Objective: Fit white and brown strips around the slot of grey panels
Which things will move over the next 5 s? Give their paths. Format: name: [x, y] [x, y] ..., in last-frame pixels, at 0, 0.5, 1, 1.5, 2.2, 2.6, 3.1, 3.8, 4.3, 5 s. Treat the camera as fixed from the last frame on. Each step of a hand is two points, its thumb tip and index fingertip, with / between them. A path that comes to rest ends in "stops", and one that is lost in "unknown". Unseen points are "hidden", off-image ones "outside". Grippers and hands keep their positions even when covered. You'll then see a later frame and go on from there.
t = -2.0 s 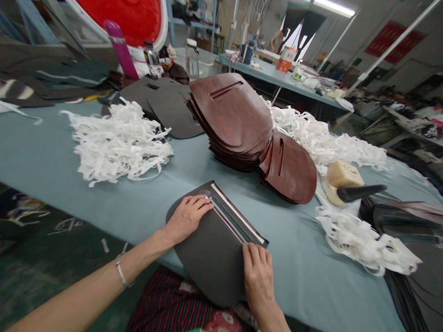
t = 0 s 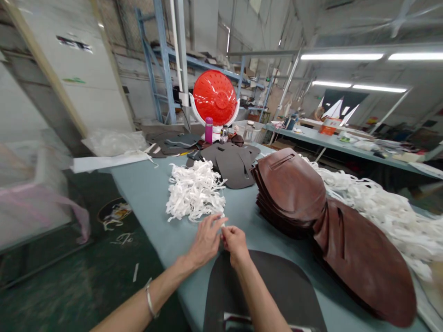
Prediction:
grey slotted panel: [267, 295] [267, 295] [267, 295] [267, 295] [267, 295] [267, 295] [267, 295] [277, 301] stops
white strip: [222, 228] [292, 286] [286, 305] [271, 324] [262, 330] outside [261, 329] [262, 328] [255, 299] [248, 287]
left hand: [217, 233]/[227, 222] [220, 244]/[230, 231] [281, 300]/[289, 292] [247, 293]/[247, 298] [233, 293]/[233, 288] [227, 288]/[226, 293] [223, 286]/[223, 291] [226, 331]/[243, 309] [236, 300]/[247, 283] [231, 295]/[240, 278]
right hand: [221, 224]/[223, 233] [304, 305]/[304, 317] [293, 315]/[285, 316] outside outside outside outside outside [276, 325]/[266, 316] [264, 301]/[262, 304]

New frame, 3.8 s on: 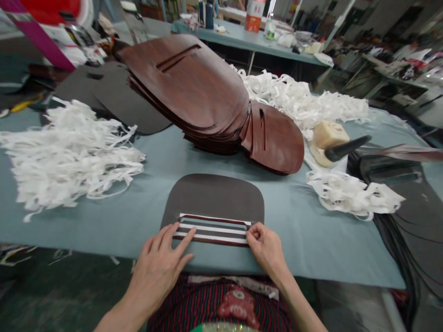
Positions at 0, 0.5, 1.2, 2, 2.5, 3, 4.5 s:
grey slotted panel: [215, 208] [215, 208] [212, 209] [209, 211] [215, 212] [214, 212] [226, 207]
white strip: [213, 229] [202, 216] [194, 213] [208, 226] [201, 222] [195, 219] [208, 220]
left hand: [184, 250]/[193, 229] [185, 228]/[191, 210] [179, 227]/[181, 212] [178, 224]/[185, 207] [181, 225]/[187, 210] [179, 224]/[187, 212] [241, 241]/[244, 241]
right hand: [252, 233]/[251, 239] [221, 221]/[215, 220] [211, 212]/[211, 215] [241, 245]/[231, 235] [224, 228]/[213, 220] [207, 228]/[201, 221] [255, 244]/[248, 245]

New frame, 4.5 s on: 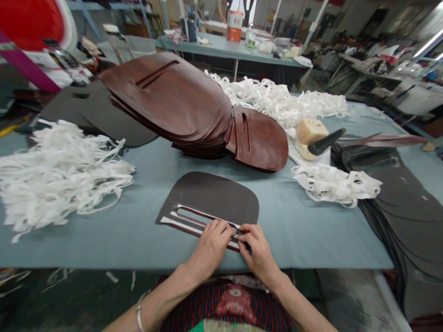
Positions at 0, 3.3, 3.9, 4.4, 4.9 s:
grey slotted panel: hidden outside [369, 189] [223, 236] [234, 240]

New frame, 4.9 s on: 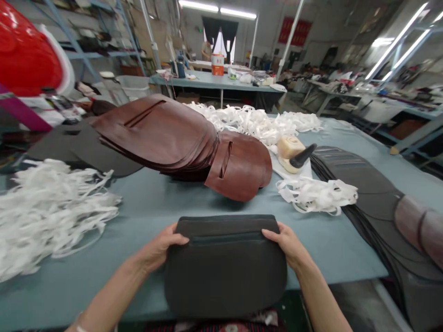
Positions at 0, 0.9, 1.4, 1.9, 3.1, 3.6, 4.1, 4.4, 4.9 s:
grey slotted panel: [226, 266] [223, 256] [221, 242] [215, 275] stops
white strip: hidden hidden hidden hidden hidden hidden [288, 193] [246, 198] [227, 232]
small stack of brown panels: [239, 165] [239, 165] [239, 165] [243, 166] [243, 156] stops
left hand: [190, 242]/[197, 229] [184, 257]/[190, 238] [183, 244]/[188, 231] unknown
right hand: [262, 231]/[260, 225] [264, 253]/[256, 237] [262, 226]/[262, 220] [239, 184]/[244, 190] [250, 168]/[254, 175] [283, 192]/[282, 195] [298, 198]/[293, 188] [299, 201]/[295, 193] [236, 235]/[238, 241]

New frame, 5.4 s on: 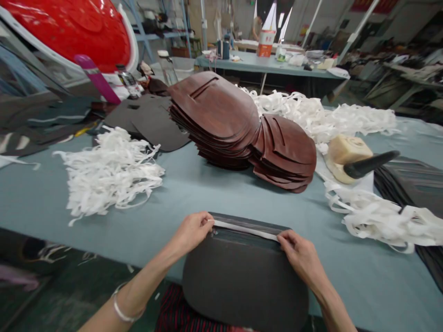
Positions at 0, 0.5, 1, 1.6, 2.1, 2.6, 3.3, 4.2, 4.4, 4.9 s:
grey slotted panel: [246, 274] [246, 274] [246, 274] [246, 274] [244, 246] [244, 265] [233, 272] [226, 264] stops
white strip: [245, 230] [248, 222] [259, 221] [245, 229] [284, 232] [267, 227] [243, 228] [238, 225] [238, 224] [228, 223]
left hand: [214, 221]/[213, 227] [212, 218]/[209, 223] [214, 217]/[210, 222] [213, 218]/[214, 212] [213, 210]/[221, 215] [212, 228]/[225, 217] [215, 229]/[227, 217] [247, 247]/[261, 238] [250, 246]/[258, 230] [259, 250]/[264, 233]
right hand: [279, 236]/[280, 243] [285, 229]/[285, 238] [285, 228]/[286, 236] [260, 222]/[253, 214] [228, 223]/[226, 220] [260, 240]/[259, 238] [280, 239]/[275, 233] [273, 231]/[273, 237] [274, 234]/[271, 237] [274, 248]/[264, 241]

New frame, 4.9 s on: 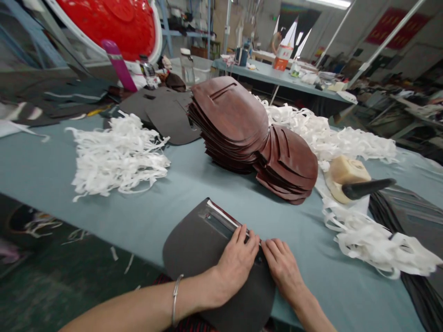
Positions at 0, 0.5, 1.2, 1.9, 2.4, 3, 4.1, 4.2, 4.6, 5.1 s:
grey slotted panel: [218, 266] [221, 266] [221, 240] [224, 253] stops
white strip: hidden hidden hidden [166, 192] [173, 193] [232, 234] [234, 239] [233, 238] [231, 235] [231, 232]
left hand: [252, 254]/[259, 238] [216, 222]/[226, 213] [155, 176]/[151, 170] [156, 191]/[158, 193] [163, 192]/[165, 179] [225, 234]/[226, 238] [210, 229]/[216, 230] [208, 226]/[213, 228] [202, 223]/[200, 228] [196, 220]/[197, 223]
right hand: [268, 254]/[258, 246] [248, 230]/[240, 223] [235, 216]/[235, 217] [179, 186]/[179, 192] [171, 199]/[178, 202] [243, 234]/[241, 243] [262, 249]/[258, 253] [261, 249]/[258, 253] [261, 247]/[262, 255] [263, 245]/[262, 251]

